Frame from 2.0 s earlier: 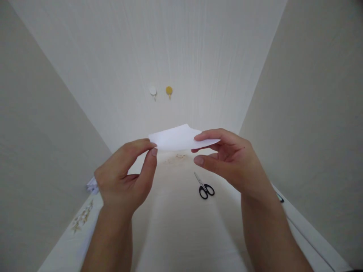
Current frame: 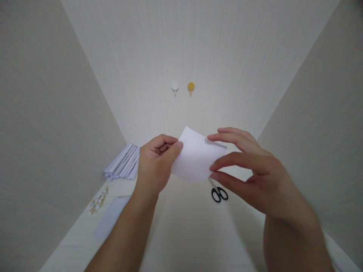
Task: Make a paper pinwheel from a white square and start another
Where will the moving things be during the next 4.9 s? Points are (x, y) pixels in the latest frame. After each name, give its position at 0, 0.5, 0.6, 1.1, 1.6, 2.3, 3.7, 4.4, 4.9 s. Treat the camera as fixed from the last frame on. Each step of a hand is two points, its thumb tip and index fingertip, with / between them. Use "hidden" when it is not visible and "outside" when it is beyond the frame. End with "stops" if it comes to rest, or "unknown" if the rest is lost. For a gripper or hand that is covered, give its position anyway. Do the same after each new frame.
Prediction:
white square sheet of paper: (196, 156) (206, 162) (210, 161) (213, 166) (212, 168) (211, 153) (214, 156) stops
left hand: (182, 143)/(180, 146) (202, 156)/(199, 157) (202, 157)/(201, 158) (206, 160)/(206, 161) (205, 161)/(205, 162) (199, 155)/(199, 156) (205, 155)/(203, 159) (204, 157)/(201, 161) (203, 157)/(204, 163)
right hand: (214, 170)/(212, 174) (223, 156)/(224, 155) (224, 155)/(225, 155) (222, 159)/(225, 158) (222, 159)/(227, 157) (231, 149)/(228, 148) (234, 144)/(233, 146) (242, 139)/(235, 146) (238, 139)/(233, 142)

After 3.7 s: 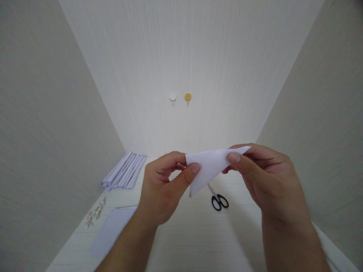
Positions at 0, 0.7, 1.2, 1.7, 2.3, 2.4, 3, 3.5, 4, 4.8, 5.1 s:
white square sheet of paper: (209, 166) (209, 165) (210, 167) (210, 168) (200, 154) (198, 154) (197, 151) (190, 147) (196, 151) (199, 159) (200, 162)
left hand: (201, 166)/(199, 169) (199, 167)/(198, 171) (199, 167)/(200, 172) (199, 168)/(197, 174) (194, 160)/(189, 168) (192, 158)/(188, 166) (189, 157)/(186, 164) (183, 152)/(180, 157) (187, 154)/(183, 161) (191, 158)/(186, 165) (192, 159)/(186, 167)
right hand: (227, 155)/(226, 157) (234, 150)/(228, 156) (231, 150)/(226, 153) (237, 150)/(230, 153) (196, 182)/(192, 184) (195, 179)/(191, 184) (193, 176)/(195, 180) (188, 181)/(192, 193) (195, 168)/(197, 180) (206, 157)/(201, 167) (211, 155)/(208, 168)

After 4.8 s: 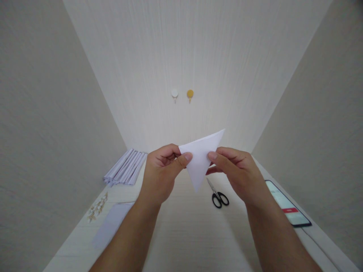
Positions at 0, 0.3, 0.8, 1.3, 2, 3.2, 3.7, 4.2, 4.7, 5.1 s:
white square sheet of paper: (200, 156) (202, 158) (203, 160) (201, 163) (209, 140) (205, 156) (207, 164) (205, 166) (209, 168) (207, 175)
left hand: (192, 155)/(187, 161) (194, 156)/(188, 163) (195, 158)/(189, 165) (195, 159)/(189, 165) (192, 153)/(197, 156) (201, 161)/(199, 155) (197, 160)/(199, 153) (196, 161)/(199, 157) (191, 158)/(195, 155) (184, 160)/(195, 159)
right hand: (208, 154)/(202, 164) (213, 151)/(210, 165) (219, 147)/(217, 160) (223, 145)/(218, 153) (241, 135)/(231, 142) (207, 158)/(206, 155) (213, 159)/(209, 155) (209, 167)/(205, 158) (213, 163)/(208, 157) (223, 179)/(208, 162)

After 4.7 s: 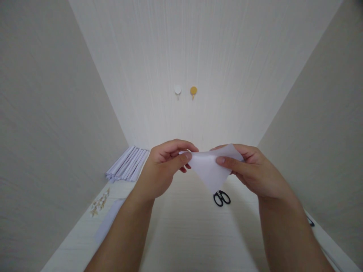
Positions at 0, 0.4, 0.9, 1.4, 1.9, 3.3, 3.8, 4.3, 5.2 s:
white square sheet of paper: (212, 165) (210, 171) (210, 167) (214, 146) (214, 143) (214, 147) (215, 147) (214, 156) (211, 160)
left hand: (193, 154)/(197, 151) (186, 157)/(198, 155) (193, 150)/(195, 135) (212, 164)/(209, 167) (203, 154)/(200, 152) (201, 153)/(196, 151) (202, 150)/(199, 149) (202, 155)/(202, 158) (201, 158)/(199, 160)
right hand: (216, 159)/(211, 153) (227, 176)/(211, 158) (217, 165)/(215, 156) (223, 150)/(226, 138) (214, 151)/(219, 136) (217, 148)/(216, 149) (218, 150)/(219, 152) (225, 144)/(225, 146) (225, 143)/(222, 144)

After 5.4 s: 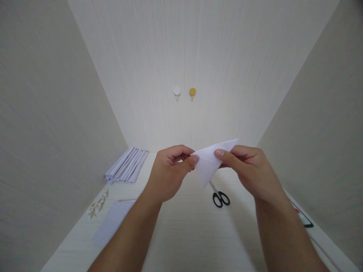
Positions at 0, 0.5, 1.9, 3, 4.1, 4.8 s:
white square sheet of paper: (209, 160) (207, 151) (195, 152) outside outside outside
left hand: (201, 158)/(199, 160) (195, 150)/(193, 152) (183, 157)/(182, 158) outside outside outside
right hand: (215, 153)/(212, 159) (209, 159)/(206, 172) (202, 187)/(201, 203) outside outside outside

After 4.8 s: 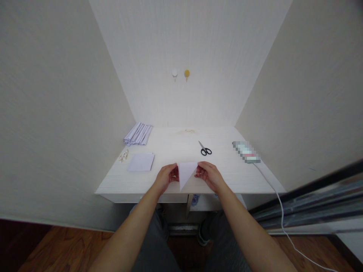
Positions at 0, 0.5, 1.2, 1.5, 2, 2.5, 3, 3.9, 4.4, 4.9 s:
white square sheet of paper: (186, 172) (185, 173) (188, 183) (189, 177) (186, 153) (193, 122) (187, 114) (170, 107) (176, 110) (176, 110)
black-handled scissors: (204, 149) (204, 149) (204, 149) (204, 149) (204, 147) (208, 149) (208, 151) (201, 109) (213, 108) (210, 108)
left hand: (178, 164)/(179, 171) (179, 162)/(181, 170) (191, 177)/(191, 178) (195, 169)/(195, 171) (190, 145)/(190, 147) (194, 117)/(193, 118) (186, 109)/(186, 110) (168, 101)/(167, 103) (174, 104)/(173, 106) (174, 105)/(173, 106)
right hand: (198, 163)/(199, 168) (197, 164)/(197, 169) (190, 165)/(189, 169) (192, 159)/(190, 163) (204, 149)/(207, 148) (210, 150)/(212, 151) (210, 153)/(212, 154) (197, 113)/(195, 116) (203, 112)/(207, 115) (199, 113)/(204, 114)

